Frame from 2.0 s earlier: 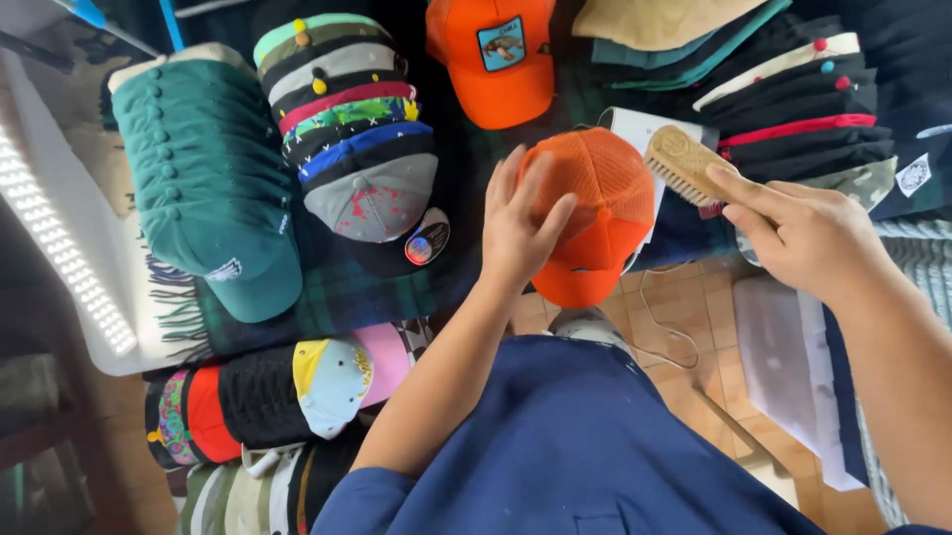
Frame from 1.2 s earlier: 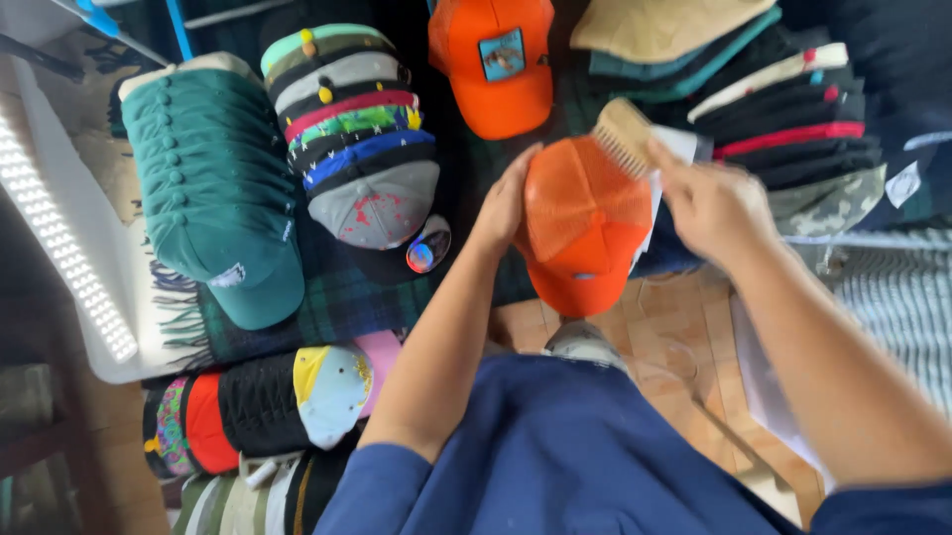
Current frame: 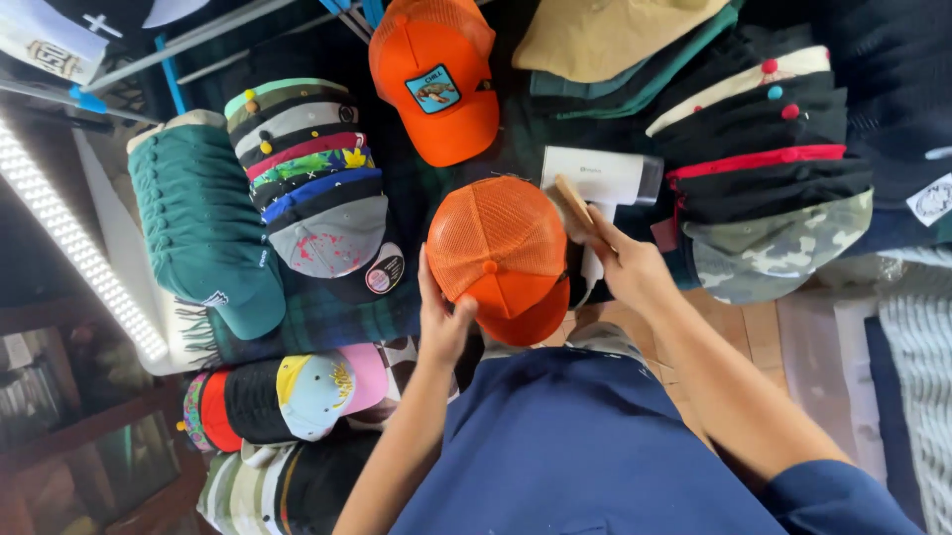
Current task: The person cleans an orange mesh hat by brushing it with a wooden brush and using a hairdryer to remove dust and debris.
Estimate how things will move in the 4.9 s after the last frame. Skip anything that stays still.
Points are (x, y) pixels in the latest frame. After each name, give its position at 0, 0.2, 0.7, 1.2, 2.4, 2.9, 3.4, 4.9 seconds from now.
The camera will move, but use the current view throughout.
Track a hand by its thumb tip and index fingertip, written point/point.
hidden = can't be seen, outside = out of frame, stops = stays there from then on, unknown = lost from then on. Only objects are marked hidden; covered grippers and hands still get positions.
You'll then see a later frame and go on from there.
orange mesh cap: (498, 257) (498, 253) (501, 252) (503, 242) (493, 254) (496, 255) (499, 262) (437, 271)
wooden brush: (579, 214) (560, 206) (497, 198) (483, 132) (508, 202) (600, 230) (451, 203) (415, 233)
left hand: (475, 296)/(420, 247) (533, 315)/(448, 283) (533, 303)/(454, 278) (519, 304)/(440, 269) (498, 318)/(447, 274) (496, 320)/(445, 274) (499, 326)/(449, 275) (417, 266)/(410, 235)
right hand: (595, 246)/(590, 213) (593, 238)/(583, 205) (568, 199)/(558, 200) (527, 146)/(500, 130) (549, 231)/(524, 202) (623, 275)/(620, 237) (496, 236)/(470, 202) (469, 212)/(451, 203)

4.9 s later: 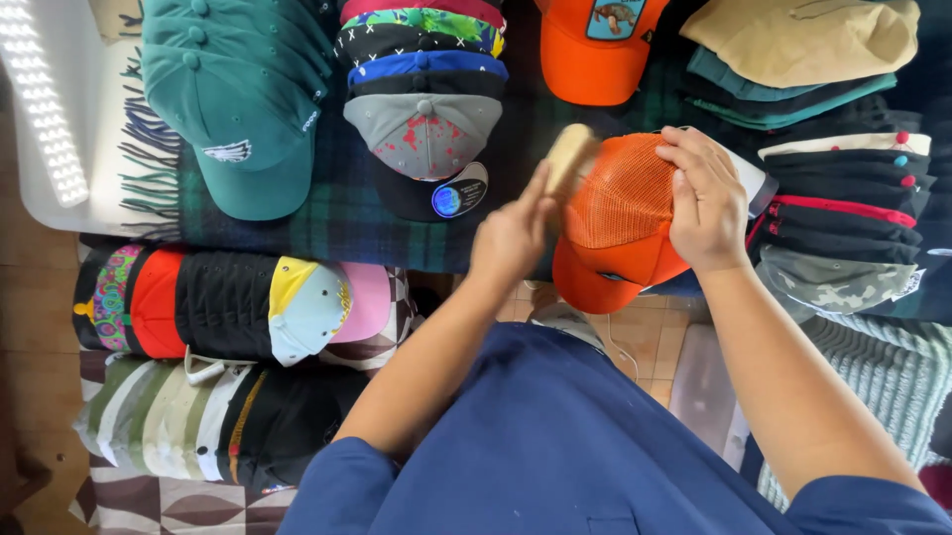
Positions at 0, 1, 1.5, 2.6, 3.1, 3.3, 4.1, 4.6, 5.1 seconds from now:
orange mesh cap: (625, 218) (637, 218) (645, 227) (645, 226) (637, 220) (637, 220) (623, 215) (621, 210) (612, 199)
wooden brush: (562, 168) (551, 159) (640, 158) (709, 218) (531, 196) (553, 193) (577, 304) (572, 268) (554, 272)
left hand: (550, 205)/(551, 167) (537, 176)/(545, 151) (590, 221)/(620, 168) (660, 213)/(653, 209) (517, 222)/(518, 196) (537, 246)/(532, 208) (606, 343)/(573, 317) (605, 301)/(570, 271) (581, 300)/(549, 280)
right hand: (682, 167)/(658, 150) (714, 169)/(690, 149) (722, 166)/(696, 154) (636, 262)/(706, 224) (703, 238)/(767, 191) (653, 169)/(663, 107) (611, 150)/(618, 133) (616, 131)/(616, 121) (599, 102)/(653, 111)

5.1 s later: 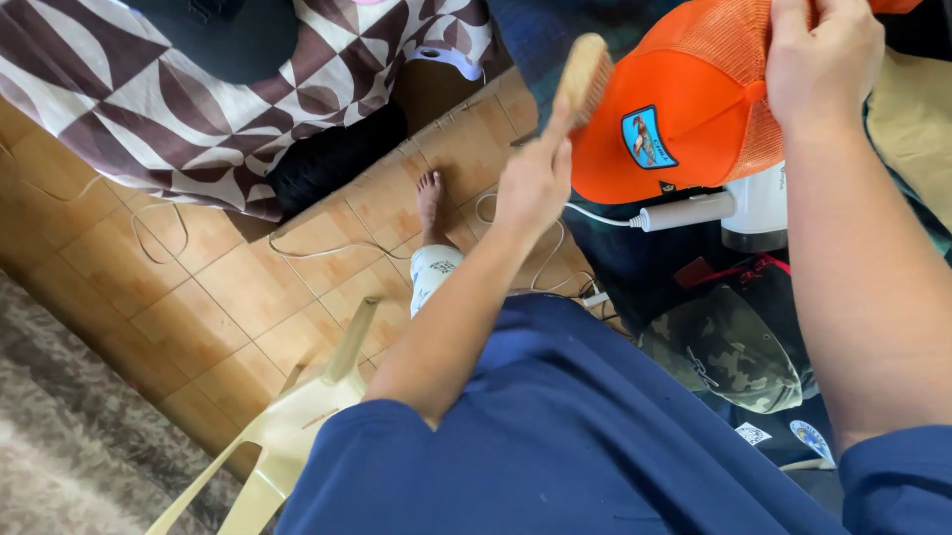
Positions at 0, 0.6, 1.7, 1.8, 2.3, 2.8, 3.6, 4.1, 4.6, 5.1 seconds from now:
orange mesh cap: (680, 101) (683, 111) (685, 106) (683, 106) (683, 101) (678, 101) (683, 103) (691, 90) (705, 103) (691, 102)
wooden brush: (577, 89) (599, 97) (673, 210) (625, 211) (557, 142) (526, 104) (554, 93) (722, 146) (735, 30) (595, 173)
left hand: (565, 147)/(564, 93) (589, 153)/(588, 106) (604, 230)/(657, 207) (571, 225)/(611, 208) (534, 193)/(530, 153) (516, 162)/(501, 122) (540, 126)/(533, 99) (641, 189)/(676, 156) (645, 110)/(676, 55) (581, 225)/(564, 187)
right hand: outside/(809, 41) outside/(805, 40) outside/(811, 48) outside/(804, 48) outside/(786, 13) outside (767, 31)/outside (828, 38)/outside (822, 17)/outside (824, 17)/outside

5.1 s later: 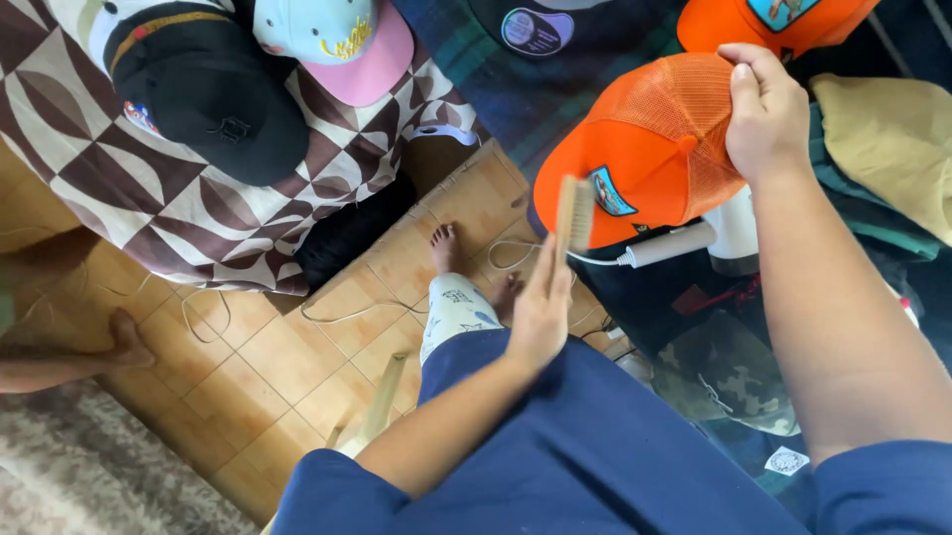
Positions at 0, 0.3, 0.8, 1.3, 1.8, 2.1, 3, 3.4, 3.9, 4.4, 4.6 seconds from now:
orange mesh cap: (649, 150) (657, 148) (663, 151) (663, 151) (660, 168) (668, 163) (654, 171) (634, 156) (620, 164) stops
wooden brush: (571, 223) (564, 156) (690, 261) (717, 271) (671, 234) (635, 243) (537, 287) (713, 156) (748, 28) (669, 236) (677, 280)
left hand: (565, 271)/(548, 237) (566, 200)/(547, 167) (624, 300)/(656, 262) (701, 278)/(701, 274) (725, 131)/(763, 123) (733, 133)/(772, 127) (726, 134)/(765, 124) (680, 64)/(710, 45) (601, 81)/(629, 61) (598, 97)/(617, 71) (604, 86)/(614, 72)
right hand: (743, 70)/(720, 52) (745, 71)/(730, 56) (726, 266)/(720, 254) (687, 286)/(725, 281) (633, 247)/(664, 246) (579, 258)/(625, 262) (496, 306)/(533, 303) (651, 205)/(650, 194) (717, 111)/(726, 72) (660, 281)/(682, 258) (668, 309)/(685, 287)

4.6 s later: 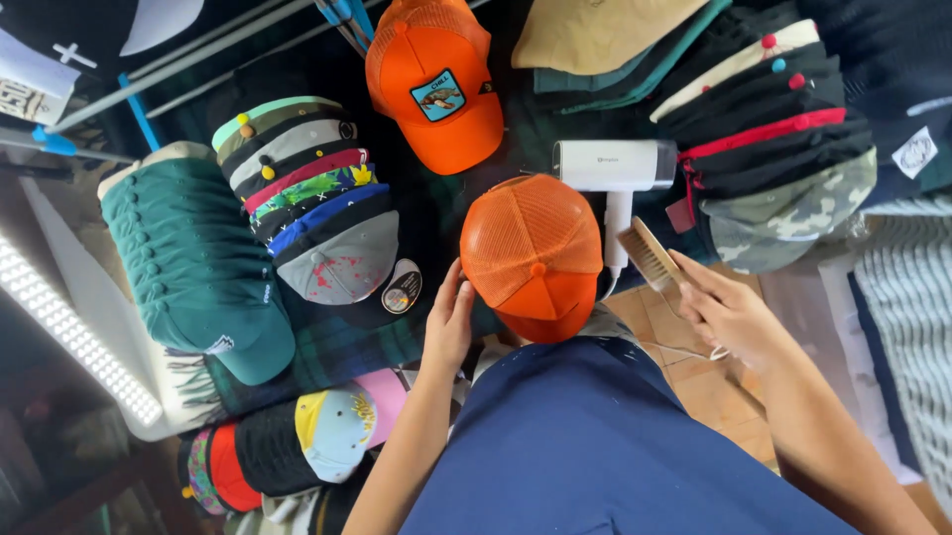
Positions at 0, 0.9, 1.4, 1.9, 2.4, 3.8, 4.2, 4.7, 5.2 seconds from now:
orange mesh cap: (531, 254) (538, 268) (534, 255) (520, 263) (528, 257) (543, 259) (546, 257) (554, 242) (547, 242)
wooden brush: (657, 263) (449, 252) (493, 166) (678, 229) (657, 232) (656, 240) stops
left hand: (468, 283)/(458, 259) (500, 324)/(493, 305) (522, 323)/(500, 307) (492, 308)/(485, 303) (489, 316)/(486, 305) (476, 289)/(460, 267) (478, 293)/(461, 271) (513, 316)/(511, 309) (496, 314)/(487, 291)
right hand: (683, 290)/(667, 259) (443, 230)/(447, 230) (498, 149)/(493, 157) (687, 245)/(676, 253) (664, 251)/(678, 235) (608, 234)/(597, 210) (612, 230)/(596, 215) (606, 271)/(596, 270) (600, 283)/(604, 265)

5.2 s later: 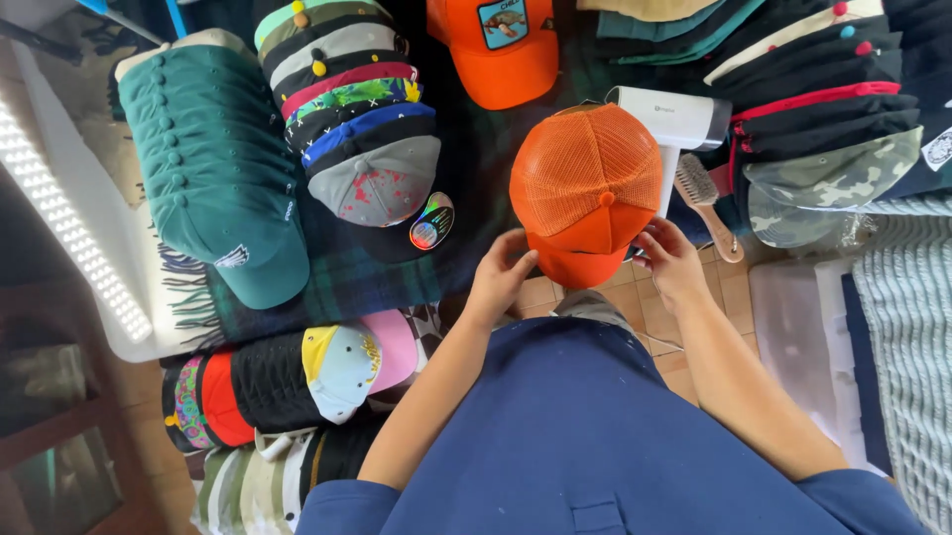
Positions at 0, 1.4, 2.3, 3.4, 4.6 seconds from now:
white hairdryer: (671, 120) (656, 128) (737, 176) (665, 103) (452, 223)
left hand: (537, 249)/(525, 229) (531, 211)/(508, 180) (587, 258)/(547, 252) (570, 255)/(534, 245) (565, 297)/(526, 250)
right hand: (640, 232)/(644, 217) (627, 191)/(646, 182) (710, 234)/(724, 228) (713, 164)/(724, 113) (462, 186)/(471, 186)

